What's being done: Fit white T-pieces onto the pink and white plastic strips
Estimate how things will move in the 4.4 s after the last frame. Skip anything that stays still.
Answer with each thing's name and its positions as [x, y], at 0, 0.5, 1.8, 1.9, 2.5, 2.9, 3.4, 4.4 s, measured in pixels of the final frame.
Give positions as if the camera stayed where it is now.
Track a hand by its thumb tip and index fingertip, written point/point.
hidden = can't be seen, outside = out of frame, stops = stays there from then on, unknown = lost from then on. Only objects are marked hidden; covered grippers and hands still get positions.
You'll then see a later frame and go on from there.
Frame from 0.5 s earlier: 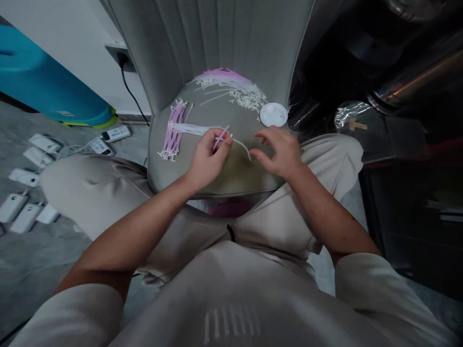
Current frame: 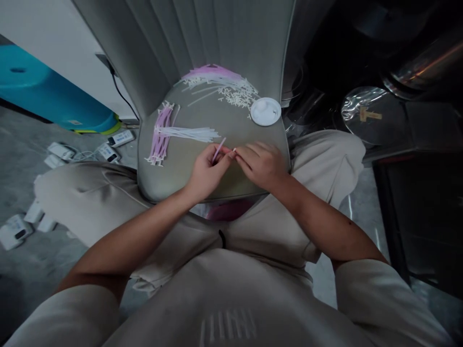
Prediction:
pink plastic strip: [218, 149] [229, 146] [206, 95] [207, 95] [209, 95] [210, 96] [211, 96] [211, 92]
white plastic strip with T-piece: [235, 151] [243, 154] [222, 130] [220, 128] [219, 132] [222, 135] [220, 133] [225, 130]
left hand: [240, 152]/[229, 156] [237, 145]/[236, 151] [203, 97]/[204, 122] [205, 98]/[205, 120] [206, 98]/[208, 122] [206, 97]/[207, 124] [208, 94]/[208, 123] [209, 90]/[214, 121]
right hand: [233, 154]/[235, 157] [245, 138]/[241, 157] [211, 80]/[223, 115] [212, 86]/[223, 116] [213, 85]/[224, 117] [214, 90]/[226, 119] [217, 92]/[228, 119] [219, 92]/[231, 116]

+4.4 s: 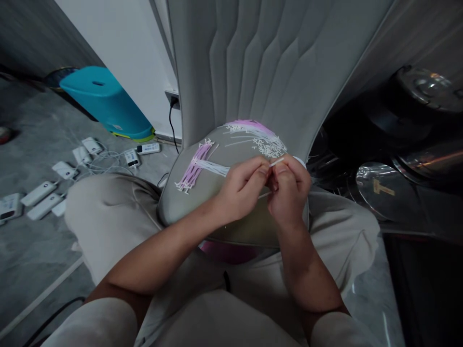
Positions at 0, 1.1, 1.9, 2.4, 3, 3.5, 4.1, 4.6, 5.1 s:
pink plastic strip: [270, 166] [271, 170] [271, 171] [270, 171] [274, 168] [266, 160] [266, 177] [283, 188] [265, 210]
white plastic strip with T-piece: [269, 194] [272, 195] [273, 194] [274, 195] [278, 200] [278, 197] [279, 211] [286, 229] [272, 257]
left hand: [269, 164]/[264, 186] [271, 169]/[262, 190] [270, 169]/[261, 190] [269, 169]/[261, 188] [273, 169]/[267, 185] [277, 162]/[279, 159] [283, 183]/[285, 182] [291, 196]/[281, 204] [271, 213]/[254, 232]
right hand: [273, 163]/[277, 184] [273, 167]/[273, 185] [272, 168]/[274, 186] [273, 170]/[278, 187] [276, 165]/[283, 189] [281, 153]/[277, 179] [298, 159]/[281, 195] [356, 164]/[299, 204] [321, 193]/[286, 232]

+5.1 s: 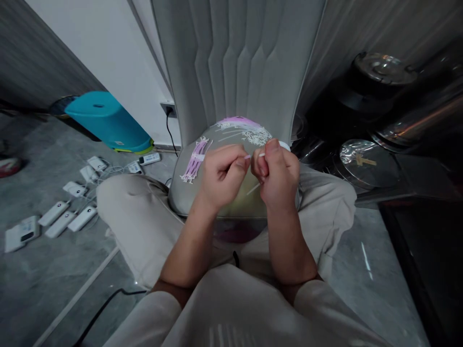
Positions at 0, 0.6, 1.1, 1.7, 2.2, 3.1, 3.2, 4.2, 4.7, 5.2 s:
pink plastic strip: [247, 157] [251, 151] [257, 129] [250, 131] [251, 134] stops
white plastic strip with T-piece: [256, 186] [257, 149] [261, 128] [253, 137] [254, 133] [252, 141] stops
left hand: [250, 156]/[244, 176] [251, 148]/[250, 167] [255, 129]/[255, 138] [249, 131]/[248, 137] [250, 134]/[250, 140] stops
right hand: [272, 131]/[265, 174] [265, 128]/[262, 166] [263, 113]/[262, 141] [254, 118]/[256, 137] [253, 126]/[255, 140] stops

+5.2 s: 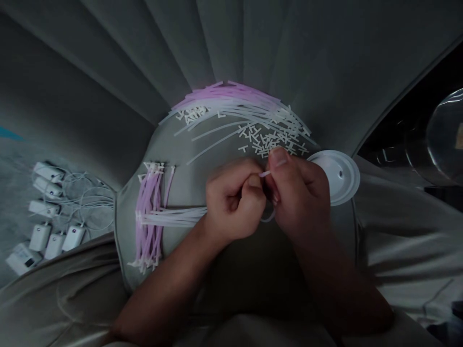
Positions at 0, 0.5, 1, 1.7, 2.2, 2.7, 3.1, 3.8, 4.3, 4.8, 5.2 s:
left hand: [258, 173]/[265, 202] [260, 171]/[261, 204] [259, 171]/[258, 202] [260, 169]/[260, 199] [261, 162]/[256, 194] [263, 161]/[259, 194] [260, 163]/[262, 190] [262, 165]/[257, 191] [257, 173]/[255, 194] [257, 171]/[259, 196] [254, 170]/[254, 199]
right hand: [266, 145]/[277, 196] [266, 147]/[276, 197] [268, 145]/[278, 198] [265, 143]/[275, 193] [264, 144]/[276, 190] [266, 142]/[277, 186] [266, 142]/[276, 186] [264, 141]/[278, 184] [261, 142]/[277, 185] [259, 144]/[274, 189] [266, 147]/[272, 195]

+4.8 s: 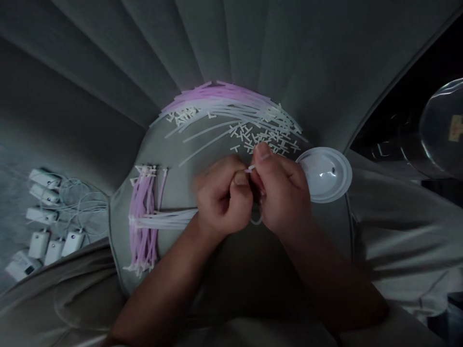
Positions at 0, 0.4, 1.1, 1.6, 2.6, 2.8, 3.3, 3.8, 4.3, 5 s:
left hand: [244, 170]/[249, 196] [241, 169]/[244, 198] [246, 170]/[250, 198] [243, 169]/[246, 196] [242, 169]/[241, 195] [242, 169]/[239, 195] [245, 170]/[244, 193] [258, 173]/[252, 192] [262, 167]/[257, 172] [260, 167]/[259, 174]
right hand: [245, 143]/[263, 187] [251, 146]/[261, 194] [244, 146]/[262, 194] [240, 149]/[261, 190] [247, 147]/[262, 189] [245, 147]/[262, 188] [244, 151]/[264, 191] [248, 143]/[274, 188] [253, 139]/[274, 183] [257, 138]/[273, 189]

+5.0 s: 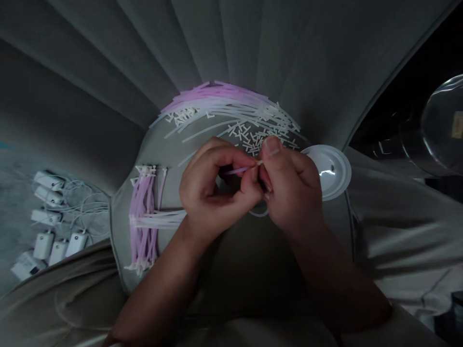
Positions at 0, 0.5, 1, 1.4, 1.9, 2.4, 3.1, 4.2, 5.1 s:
pink plastic strip: [239, 171] [237, 173] [237, 168] [245, 182] [220, 175] [216, 178] [216, 178] [214, 176] [213, 172]
left hand: [257, 165]/[255, 171] [256, 165]/[254, 173] [263, 166]/[259, 157] [258, 163]/[248, 132] [260, 163]/[258, 168] [259, 164]/[253, 168] [258, 164]/[254, 168] [262, 166]/[257, 166] [270, 162]/[256, 169]
right hand: [253, 135]/[271, 187] [253, 146]/[269, 194] [271, 121]/[274, 182] [295, 91]/[295, 178] [270, 130]/[272, 190] [255, 134]/[268, 187] [254, 138]/[270, 187] [259, 139]/[267, 186] [262, 138]/[268, 192]

